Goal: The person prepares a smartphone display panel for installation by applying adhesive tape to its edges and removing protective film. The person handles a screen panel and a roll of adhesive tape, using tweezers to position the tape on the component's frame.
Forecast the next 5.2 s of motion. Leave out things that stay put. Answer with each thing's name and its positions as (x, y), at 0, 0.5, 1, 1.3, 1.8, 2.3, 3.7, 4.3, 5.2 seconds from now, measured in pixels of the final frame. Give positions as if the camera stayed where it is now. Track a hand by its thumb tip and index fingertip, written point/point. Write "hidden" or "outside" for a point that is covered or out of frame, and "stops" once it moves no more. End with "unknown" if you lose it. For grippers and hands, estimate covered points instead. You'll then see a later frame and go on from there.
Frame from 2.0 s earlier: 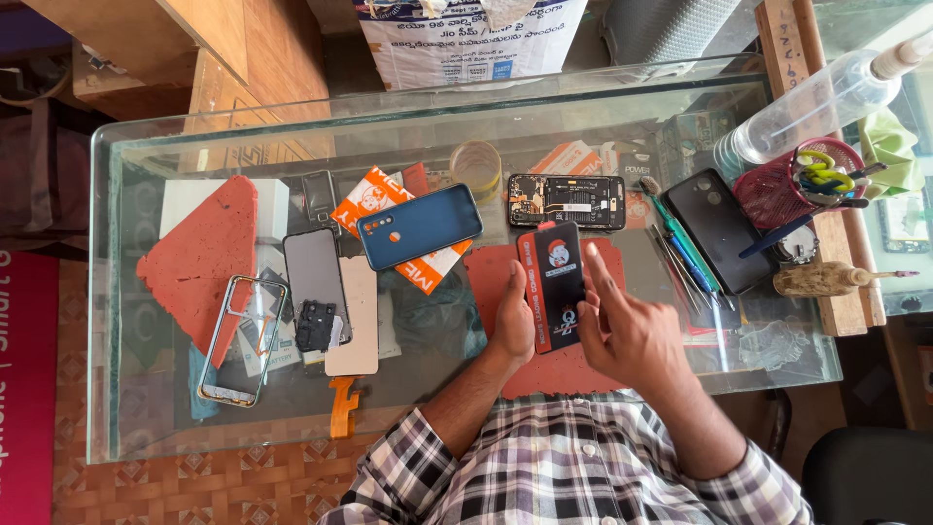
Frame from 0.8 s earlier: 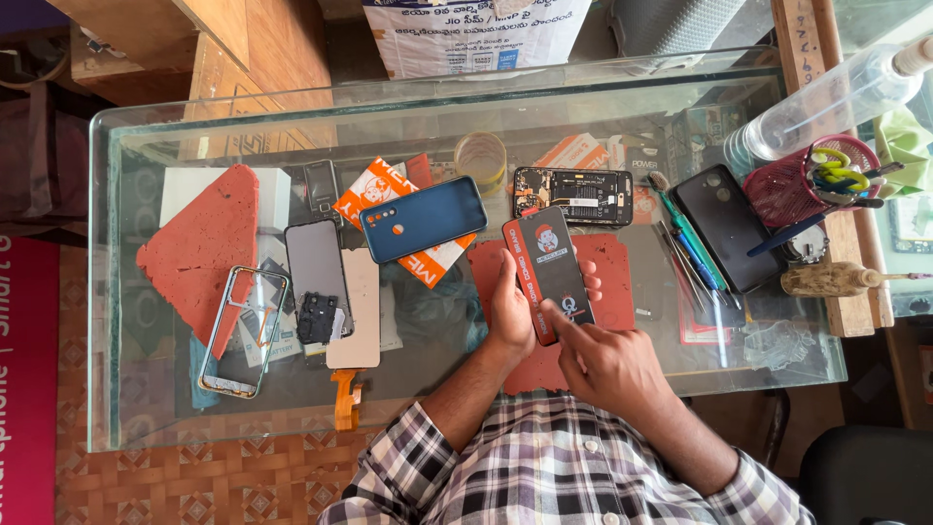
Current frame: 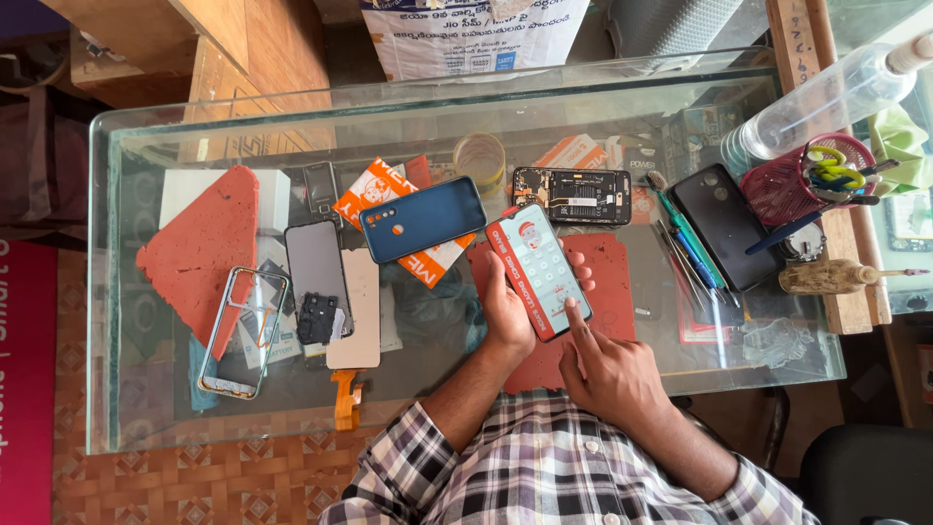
display panel with green backing and orange flex cable: (539, 271) (534, 266) (535, 267) (535, 267) (536, 266) (545, 273) (560, 286) (560, 285) hidden
open phone chassis with circuit board: (539, 271) (534, 266) (535, 267) (535, 267) (536, 266) (545, 273) (560, 286) (560, 285) (550, 283)
left hand: (484, 251)/(555, 235) (475, 251)/(544, 228) (478, 250)/(541, 223) (478, 251)/(545, 226) (481, 251)/(541, 225) (498, 253)/(552, 242) (523, 259)/(567, 246) (516, 256)/(578, 257) (533, 267)/(557, 232)
right hand: (569, 347)/(568, 297) (584, 347)/(582, 308) (577, 354)/(574, 313) (575, 352)/(576, 310) (565, 361)/(547, 324) (566, 345)/(554, 301) (577, 283)/(570, 233) (617, 260)/(614, 223) (558, 335)/(566, 298)

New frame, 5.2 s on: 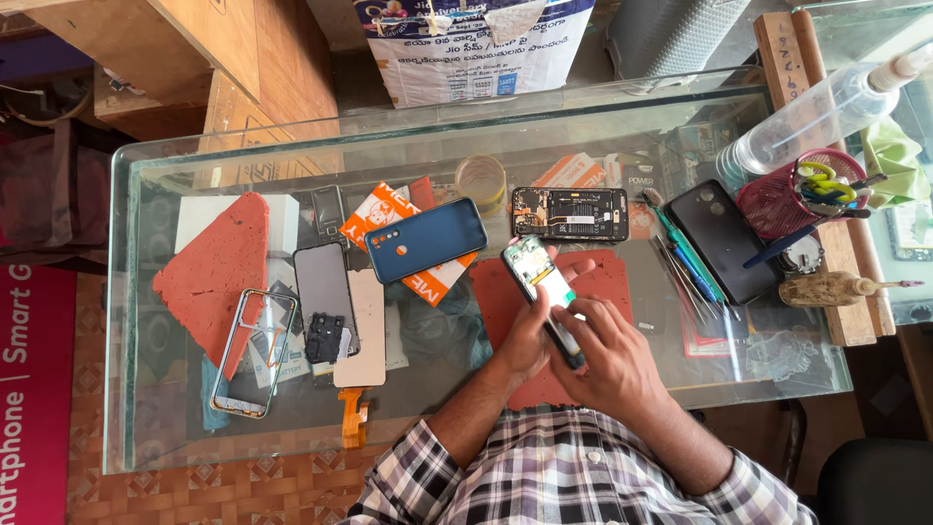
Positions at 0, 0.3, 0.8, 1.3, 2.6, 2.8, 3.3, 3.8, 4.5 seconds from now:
open phone chassis with circuit board: (548, 298) (568, 310) (571, 313) (555, 302) (525, 322) (525, 321) (540, 321) (545, 323) (549, 327)
white phone battery with green sticker: (555, 302) (569, 326) (571, 330) (560, 317) (451, 215) (449, 219) (456, 213) stops
left hand: (531, 282)/(555, 247) (529, 282)/(592, 279) (539, 286)/(594, 300) (513, 276)/(576, 262) (485, 288)/(550, 283) (487, 287)/(546, 286) (500, 292)/(559, 286) (511, 296)/(569, 291) (524, 301)/(579, 316)
right hand: (557, 349)/(563, 313) (597, 292)/(609, 269) (601, 293)/(619, 258) (576, 320)/(598, 305) (467, 227)/(455, 211) (475, 230)/(477, 207) (554, 302)/(567, 271) (557, 298)/(568, 267) (559, 306)/(571, 262)

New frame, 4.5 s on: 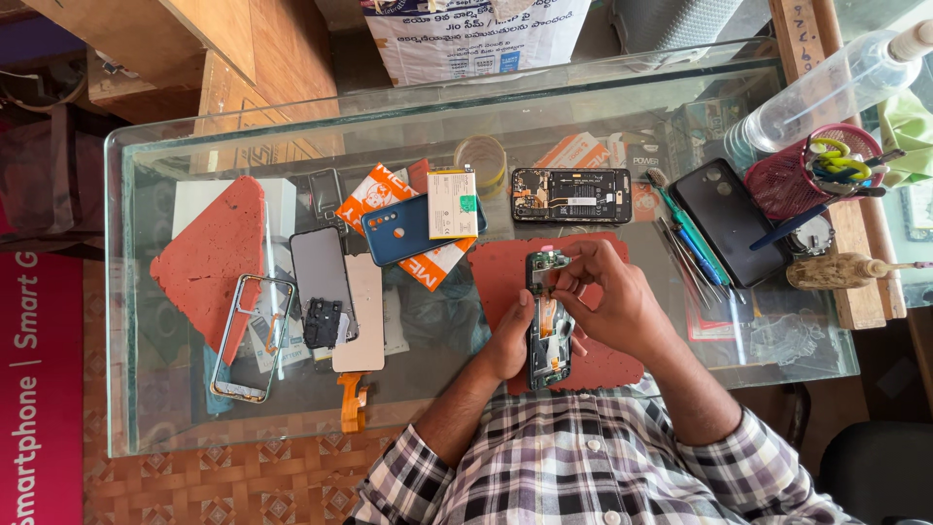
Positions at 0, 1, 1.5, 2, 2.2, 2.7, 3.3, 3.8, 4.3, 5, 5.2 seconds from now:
display panel with green backing and orange flex cable: hidden hidden hidden hidden hidden hidden (501, 307) (506, 298) (513, 283) (512, 278) (503, 280)
open phone chassis with circuit board: (548, 318) (541, 311) (527, 303) (523, 303) (524, 302) (524, 301) (521, 292) (529, 276) (629, 205) (661, 207) (661, 202)
left hand: (522, 292)/(579, 306) (501, 276)/(559, 291) (483, 274)/(545, 259) (475, 271)/(543, 256) (479, 273)/(543, 258) (480, 269)/(544, 260) (470, 279)/(521, 246) (534, 293)/(541, 271) (542, 296)/(526, 246) (543, 307)/(535, 251) (534, 312)/(522, 255)
right hand: (558, 297)/(570, 252) (556, 307)/(545, 291) (560, 336)/(555, 314) (556, 368)/(550, 349) (555, 370)/(550, 348) (562, 344)/(558, 329) (541, 368)/(565, 305) (570, 343)/(583, 292) (643, 284)/(683, 253) (651, 273)/(688, 244) (658, 280)/(687, 256)

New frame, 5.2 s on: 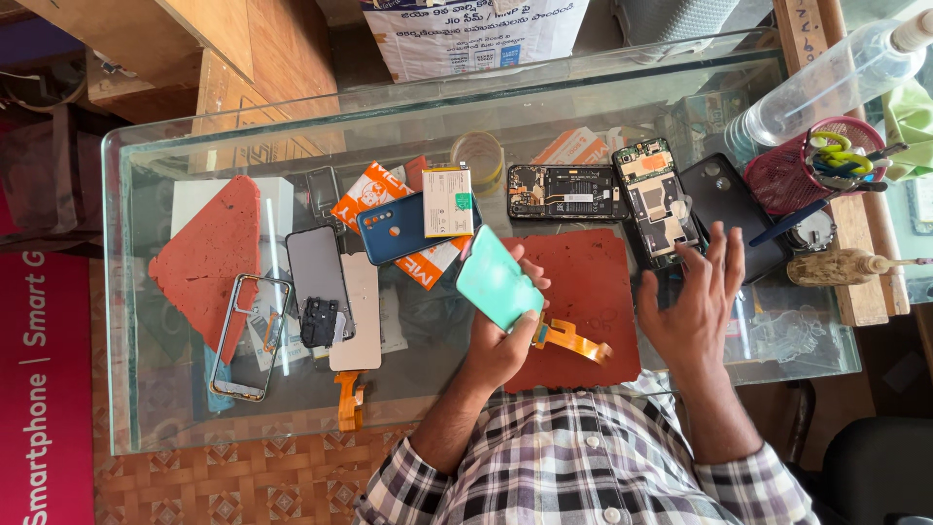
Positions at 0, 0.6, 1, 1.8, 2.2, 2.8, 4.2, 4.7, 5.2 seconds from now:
display panel with green backing and orange flex cable: (500, 280) (478, 289) (456, 290) (450, 271) (479, 273) (509, 293) stops
small white tape roll: hidden hidden hidden hidden hidden hidden (598, 323) (586, 342) (582, 344)
square red rubber mat: (558, 311) (558, 311) (558, 311) (504, 283) (500, 298) (513, 299) stops
left hand: (532, 312)/(519, 255) (515, 307)/(498, 253) (478, 304)/(479, 253) (502, 315)/(482, 258) (531, 299)/(503, 255) (510, 305)/(520, 263) (489, 292)/(478, 273) (568, 356)/(572, 312) (571, 350)/(577, 309)
right hand: (656, 277)/(685, 253) (590, 381)/(592, 343) (611, 380)/(616, 342) (523, 398)/(496, 355) (613, 405)/(630, 414) (546, 310)/(535, 275) (606, 328)/(605, 300) (571, 369)/(574, 324) (594, 356)/(589, 354)

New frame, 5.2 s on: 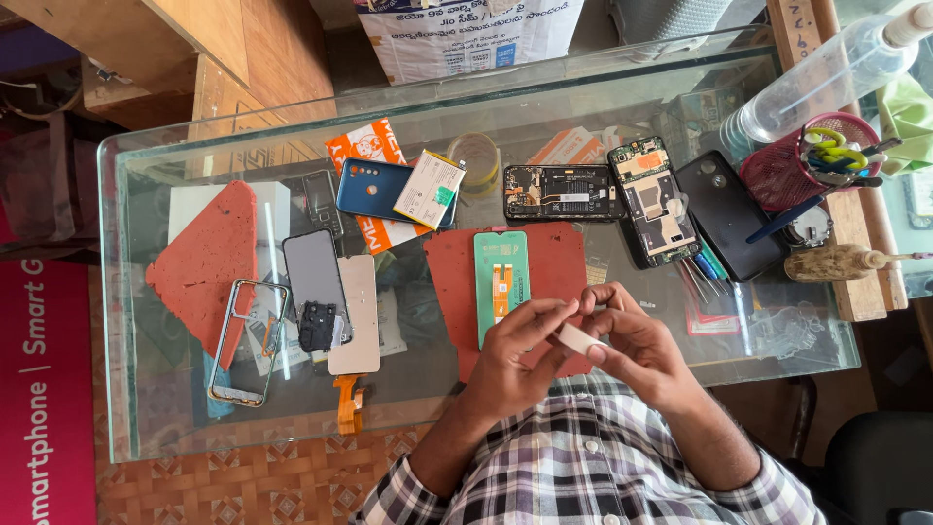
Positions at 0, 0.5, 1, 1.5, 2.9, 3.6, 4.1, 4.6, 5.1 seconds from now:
small white tape roll: (580, 341) (575, 342) (575, 346) (574, 352) (551, 347) (561, 344) stops
left hand: (569, 347)/(575, 306) (569, 342)/(580, 323) (565, 344)/(572, 324) (568, 357)/(573, 332) (556, 358)/(547, 334) (568, 356)/(557, 334) stops
right hand: (592, 353)/(587, 351) (599, 358)/(574, 351) (602, 356)/(579, 357) (573, 363)/(574, 360) (669, 356)/(710, 298) (648, 345)/(692, 287) (642, 355)/(684, 294) (619, 343)/(651, 285) (630, 360)/(664, 294)

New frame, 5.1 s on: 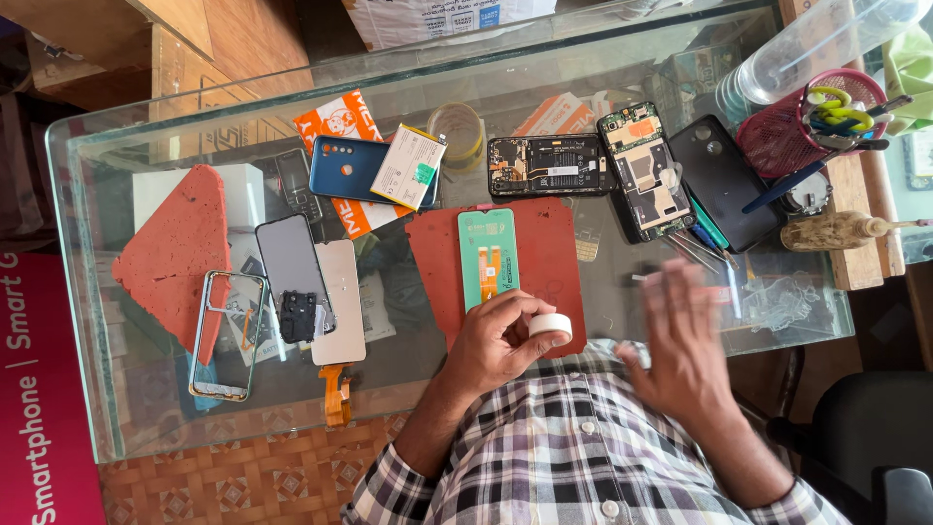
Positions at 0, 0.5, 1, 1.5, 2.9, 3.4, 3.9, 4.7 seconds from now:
small white tape roll: (550, 328) (557, 322) (575, 328) (573, 336) (578, 320) (581, 316) (583, 315) (592, 318)
left hand: (563, 340)/(551, 318) (560, 334)/(555, 311) (577, 360)/(567, 330) (577, 372)/(575, 341) (604, 358)/(591, 322) (602, 349)/(596, 322) (601, 345)/(597, 322) (612, 350)/(606, 318)
right hand: (622, 342)/(656, 273) (599, 357)/(612, 293) (612, 346)/(627, 304) (590, 357)/(596, 332) (591, 338)/(598, 320) (607, 334)/(606, 316) (607, 329)/(606, 316) (623, 327)/(618, 308)

